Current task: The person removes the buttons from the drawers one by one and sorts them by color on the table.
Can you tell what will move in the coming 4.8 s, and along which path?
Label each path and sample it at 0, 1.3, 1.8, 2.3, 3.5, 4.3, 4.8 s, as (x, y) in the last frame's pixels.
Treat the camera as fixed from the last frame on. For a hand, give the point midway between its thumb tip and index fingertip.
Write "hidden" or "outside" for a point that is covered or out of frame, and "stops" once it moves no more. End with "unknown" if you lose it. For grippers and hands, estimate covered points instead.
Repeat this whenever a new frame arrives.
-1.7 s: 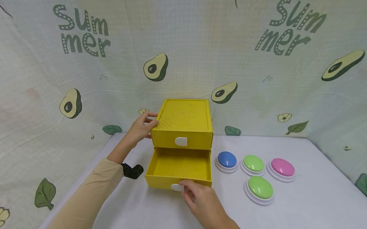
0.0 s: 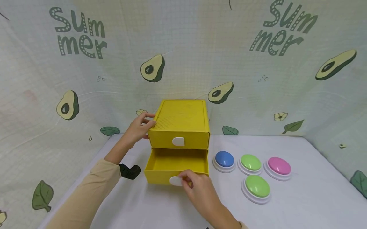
yellow drawer with white handle: (177, 168) (179, 159) (179, 156) stops
right hand: (180, 183) (183, 163) (183, 159) (183, 158) (188, 171) (184, 174) (184, 176)

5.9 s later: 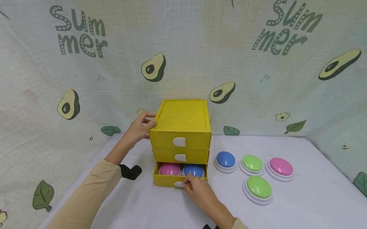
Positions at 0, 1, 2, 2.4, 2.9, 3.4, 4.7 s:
yellow drawer with white handle: (180, 177) (179, 180) (179, 184) stops
blue button with white base: (193, 171) (193, 171) (193, 171) (193, 171) (193, 171) (192, 187) (193, 187)
right hand: (184, 188) (182, 199) (181, 209) (185, 203) (193, 187) (192, 187) (191, 192)

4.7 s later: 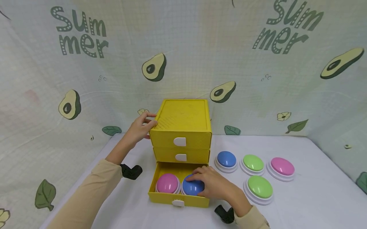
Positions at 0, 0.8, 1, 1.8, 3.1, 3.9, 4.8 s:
blue button with white base: (193, 186) (192, 182) (193, 181) (208, 178) (227, 182) stops
right hand: (192, 192) (191, 189) (191, 188) (207, 182) (226, 186) stops

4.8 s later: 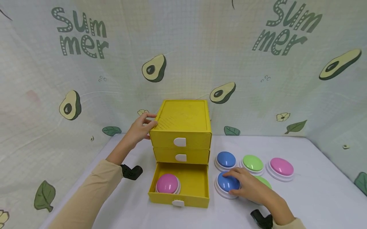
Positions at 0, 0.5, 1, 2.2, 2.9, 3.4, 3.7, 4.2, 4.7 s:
pink button with white base: (168, 184) (168, 184) (168, 184) (168, 184) (168, 184) (167, 184) (168, 184) (171, 182) (174, 179)
right hand: (228, 188) (221, 184) (204, 185) (174, 183) (171, 186) (169, 187) (169, 187) (172, 185) (175, 181)

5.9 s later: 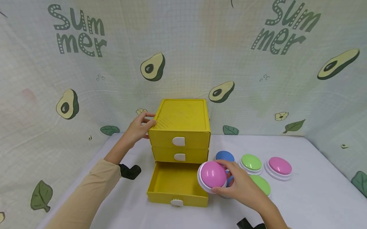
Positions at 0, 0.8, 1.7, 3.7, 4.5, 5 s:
pink button with white base: (213, 176) (256, 168) (284, 177) hidden (292, 194) (292, 194)
right hand: (215, 177) (261, 170) (292, 177) unknown

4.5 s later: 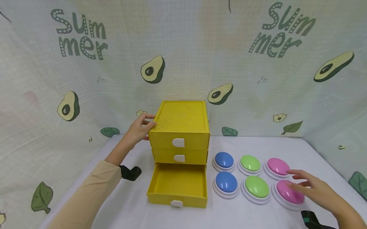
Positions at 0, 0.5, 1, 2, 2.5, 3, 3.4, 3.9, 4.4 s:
yellow drawer with white handle: (178, 186) (178, 186) (178, 186) (178, 185) (178, 185) (178, 184) (178, 182) (179, 176) (180, 172)
right hand: (292, 179) (263, 177) (224, 188) (179, 210) (177, 208) (177, 204) (179, 198) (182, 184) (182, 176)

